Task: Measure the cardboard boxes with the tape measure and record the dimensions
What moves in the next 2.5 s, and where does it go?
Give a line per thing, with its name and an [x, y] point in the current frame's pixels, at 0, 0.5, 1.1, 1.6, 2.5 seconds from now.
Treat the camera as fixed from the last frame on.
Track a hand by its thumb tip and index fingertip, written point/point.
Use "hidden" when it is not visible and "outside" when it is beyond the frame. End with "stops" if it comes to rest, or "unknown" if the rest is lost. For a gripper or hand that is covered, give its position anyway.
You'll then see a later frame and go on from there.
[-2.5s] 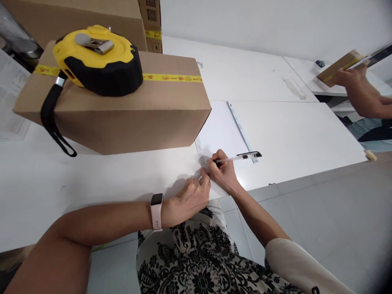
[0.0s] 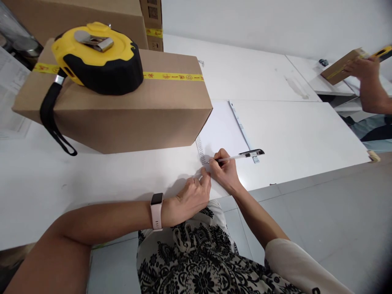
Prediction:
yellow and black tape measure: [99, 59] [99, 59] [101, 60] [87, 68] [26, 100]
cardboard box with yellow tape stripe: [119, 100] [119, 100] [119, 100] [119, 100] [162, 135]
black and clear pen: [238, 156] [229, 163] [218, 158] [225, 170] [225, 170]
left hand: [208, 193]/[205, 177] [215, 197]/[212, 173] [141, 76]/[61, 8] unknown
right hand: [210, 160]/[217, 164] [224, 147]/[219, 141] [225, 151]/[224, 138] [218, 149]/[214, 132] [238, 108]/[226, 98]

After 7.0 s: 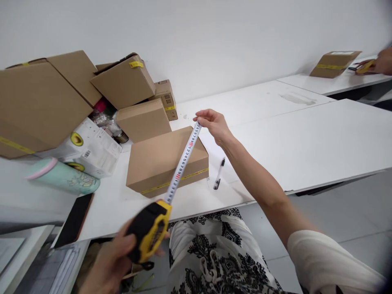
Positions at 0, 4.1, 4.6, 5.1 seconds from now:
right hand: [195, 119]/[196, 116] [179, 129]/[178, 131] [179, 129]/[178, 131] [181, 116]/[179, 123]

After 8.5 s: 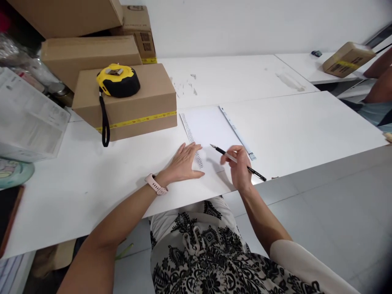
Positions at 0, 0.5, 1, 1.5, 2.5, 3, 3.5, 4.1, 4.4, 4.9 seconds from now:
black and clear pen: [238, 163] [231, 162] [226, 161] [225, 162] [225, 160] stops
right hand: [239, 150]/[228, 154] [206, 163]/[210, 163] [203, 165]/[211, 169] [203, 165]/[211, 168] [204, 165]/[212, 168] stops

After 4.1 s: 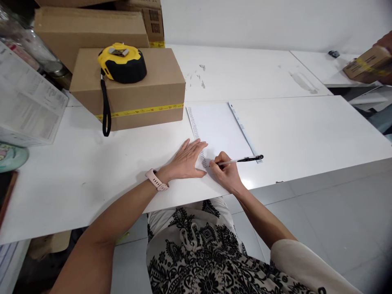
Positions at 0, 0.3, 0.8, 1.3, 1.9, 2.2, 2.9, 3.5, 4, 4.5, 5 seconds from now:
yellow and black tape measure: [122, 63] [122, 63] [122, 63] [122, 63] [122, 63] [122, 63] [121, 62] [119, 76] [93, 66] [156, 223] hidden
cardboard box with yellow tape stripe: [130, 90] [130, 90] [130, 90] [130, 90] [130, 90] [130, 90] [130, 90] [130, 90] [136, 97] [183, 161] [183, 161]
black and clear pen: [236, 161] [236, 161] [236, 160] [236, 161] [228, 159] [223, 165] stops
left hand: [202, 172]/[208, 146] [202, 172]/[208, 146] [203, 172]/[209, 146] [203, 172]/[209, 146] [205, 173]/[209, 146] [172, 115]/[165, 102] [136, 71]/[112, 46] [134, 90]/[113, 61] [103, 72]/[98, 58] [157, 255]/[153, 172] unknown
right hand: [210, 162]/[218, 166] [210, 163]/[219, 166] [210, 162]/[219, 166] [210, 162]/[219, 166] [226, 147]/[217, 143] [228, 145]/[221, 135] [225, 145]/[219, 141] [218, 112]/[211, 103] [184, 77]/[166, 84] [259, 154]/[221, 144] [317, 146]/[267, 153]

